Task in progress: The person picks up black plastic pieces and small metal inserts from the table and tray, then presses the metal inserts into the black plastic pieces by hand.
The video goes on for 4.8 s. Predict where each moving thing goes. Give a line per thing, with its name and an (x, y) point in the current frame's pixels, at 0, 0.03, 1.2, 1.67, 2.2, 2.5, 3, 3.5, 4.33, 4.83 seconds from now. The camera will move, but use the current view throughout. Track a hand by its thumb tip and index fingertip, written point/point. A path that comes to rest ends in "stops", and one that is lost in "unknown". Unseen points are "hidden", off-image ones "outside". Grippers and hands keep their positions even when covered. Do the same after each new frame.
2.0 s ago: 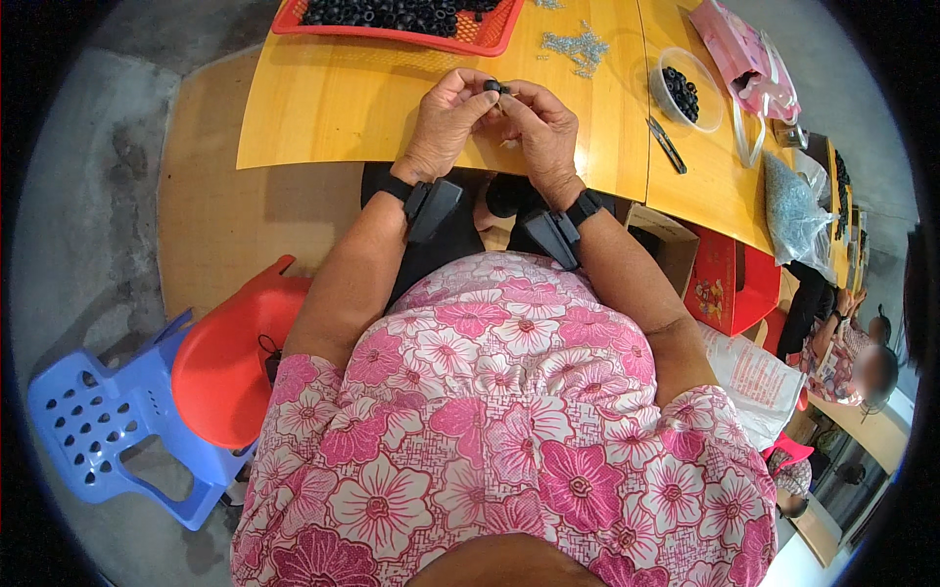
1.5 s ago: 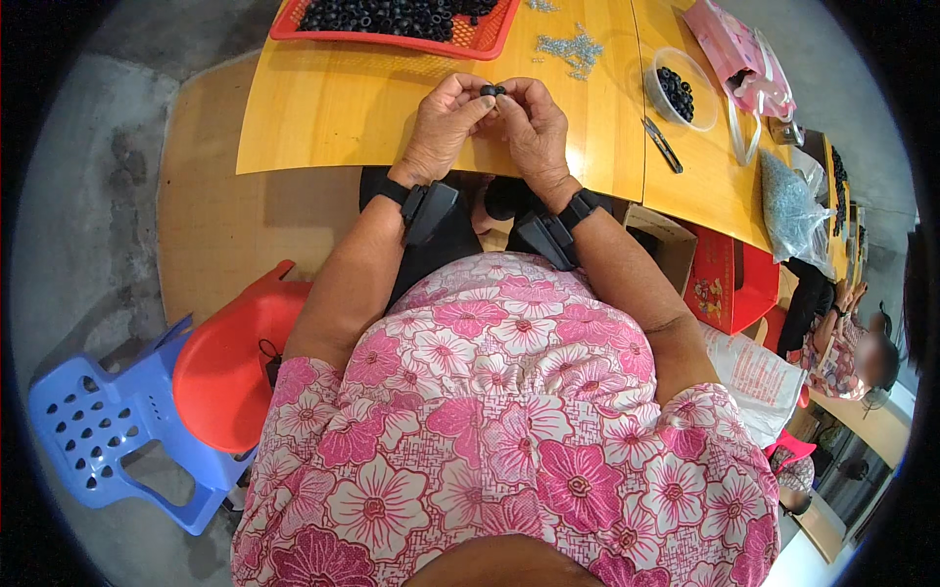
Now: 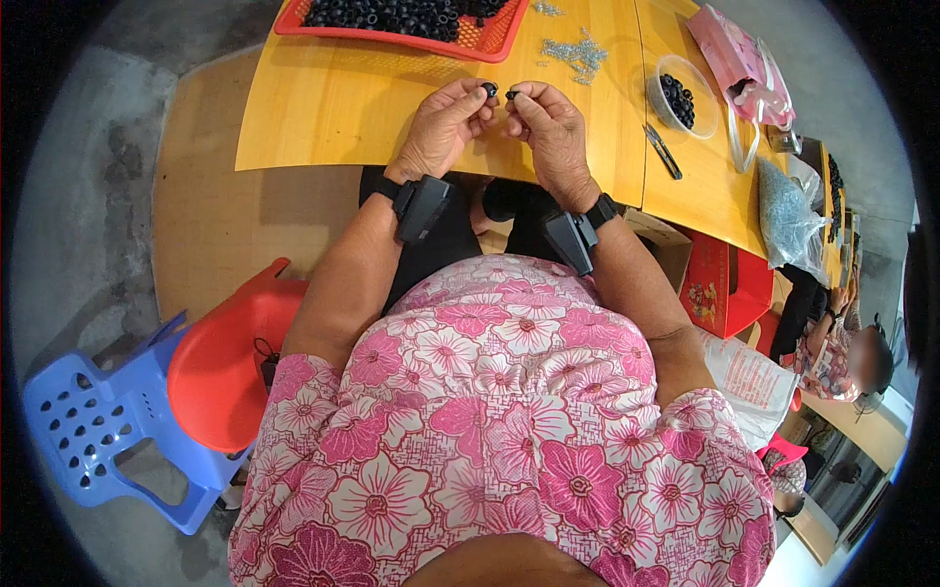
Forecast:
black plastic ring piece: (489, 90) (487, 90) (504, 139) (511, 146) stops
small black plastic piece: (511, 95) (509, 94) (524, 138) (526, 142) (524, 146) stops
left hand: (479, 93)/(489, 89) (477, 93)/(487, 89) (488, 143)/(501, 140) (496, 149)/(508, 149) (496, 150)/(509, 150) (497, 154)/(507, 153) (500, 156)/(508, 155) stops
right hand: (520, 98)/(513, 94) (519, 97)/(512, 93) (536, 139)/(523, 133) (537, 145)/(527, 137) (532, 149)/(525, 144) (531, 151)/(524, 145) (527, 150)/(523, 143) (527, 151)/(525, 145) stops

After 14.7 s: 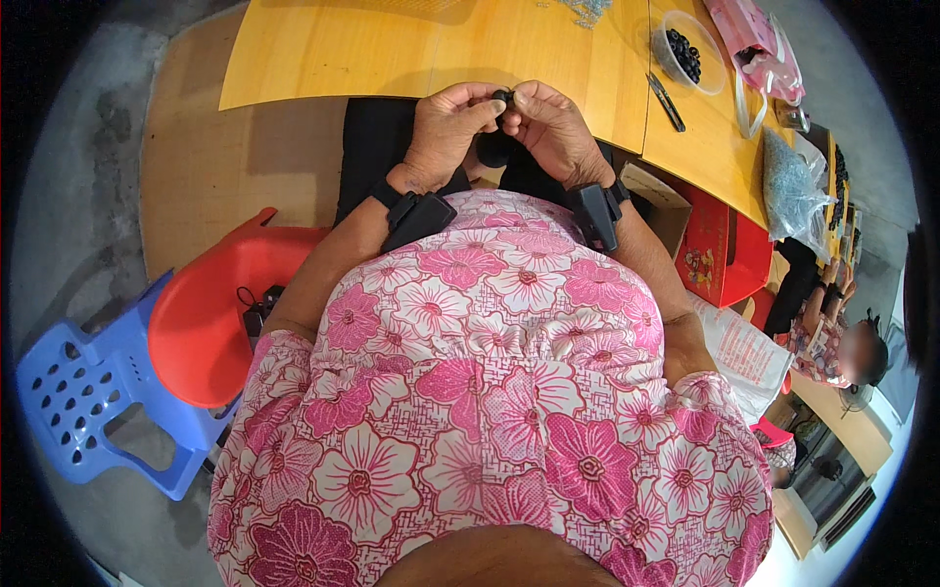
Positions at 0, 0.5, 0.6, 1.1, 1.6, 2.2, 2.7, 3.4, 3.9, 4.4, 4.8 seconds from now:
black plastic ring piece: (502, 97) (500, 89) (501, 88) (505, 89) (503, 89) (505, 92) (503, 92) (499, 90) (492, 88) (540, 60) hidden
left hand: (498, 106)/(501, 94) (499, 102)/(502, 85) (498, 100)/(503, 86) (492, 93)/(502, 82) (495, 98)/(503, 84) (496, 97)/(504, 87) (494, 94)/(503, 90) (489, 91)/(501, 83) (500, 95)/(501, 81) (485, 85)/(495, 74) (481, 72)/(494, 56)
right hand: (523, 95)/(512, 95) (520, 84)/(499, 100) (524, 82)/(501, 98) (528, 81)/(503, 96) (523, 80)/(501, 97) (524, 83)/(501, 93) (523, 88)/(497, 94) (519, 81)/(494, 96) (495, 94)/(487, 95) (555, 60)/(540, 70) (707, 45)/(714, 55)

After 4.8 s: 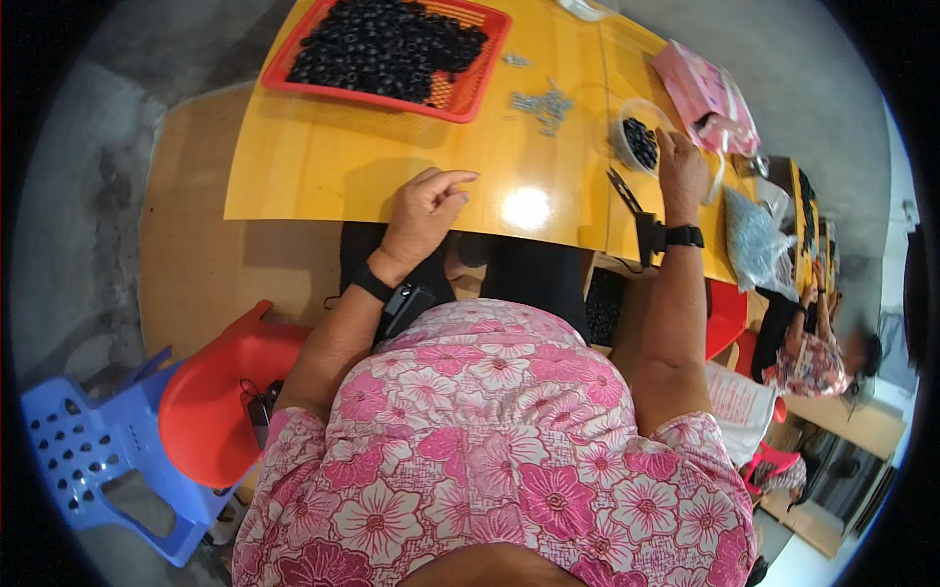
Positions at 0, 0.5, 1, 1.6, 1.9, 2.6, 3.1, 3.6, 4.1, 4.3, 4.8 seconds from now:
black plastic ring piece: hidden hidden hidden hidden (466, 117) (477, 176) (471, 176) (465, 178) (460, 173) stops
left hand: (460, 198)/(470, 181) (466, 191)/(474, 175) (470, 191)/(478, 177) (471, 187)/(476, 172) (465, 179)/(473, 171) (476, 184)/(479, 174) (465, 183)/(474, 173) (455, 178)/(467, 177) stops
right hand: (661, 130)/(669, 137) (480, 65)/(472, 59) (436, 97)/(432, 78) (423, 87)/(432, 76) (469, 127)/(461, 113) (483, 188)/(480, 172) (472, 190)/(471, 165) (464, 187)/(459, 172) (516, 126)/(517, 114) (511, 123)/(516, 118) (512, 133)/(514, 126)

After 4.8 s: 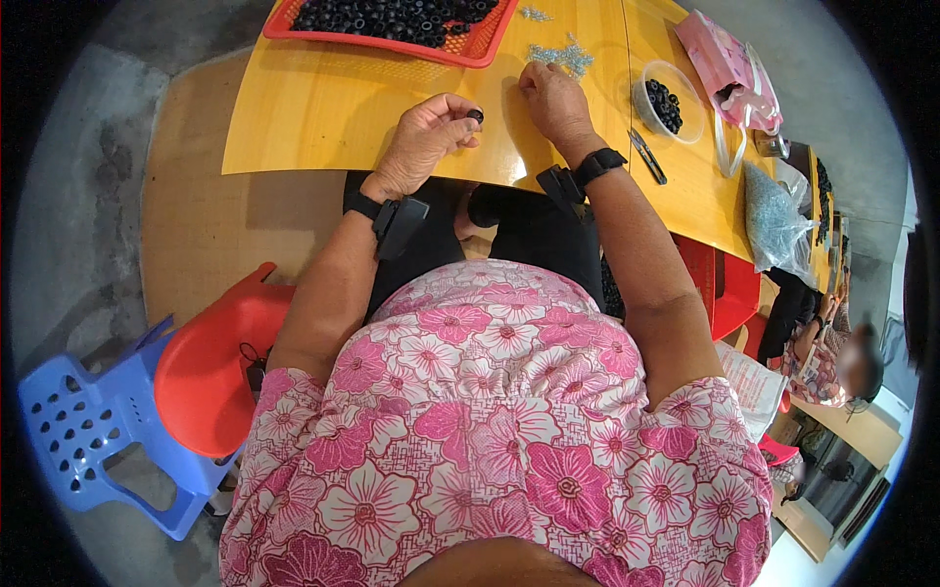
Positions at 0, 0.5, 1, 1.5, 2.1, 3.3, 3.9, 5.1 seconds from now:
black plastic ring piece: (474, 116) (476, 114) (486, 119) (487, 123) (480, 124) (489, 121) (482, 118) (494, 124)
left hand: (471, 124)/(475, 114) (474, 121)/(477, 112) (484, 128)/(487, 117) (484, 131)/(488, 120) (479, 131)/(488, 123) (486, 127)/(492, 120) (481, 125)/(486, 118) (490, 133)/(495, 126)
right hand: (528, 86)/(531, 78) (521, 98)/(519, 78) (504, 121)/(493, 100) (499, 119)/(487, 111) (489, 124)/(483, 120) (481, 24)/(477, 21) (476, 30)/(475, 19) (533, 118)/(513, 105)

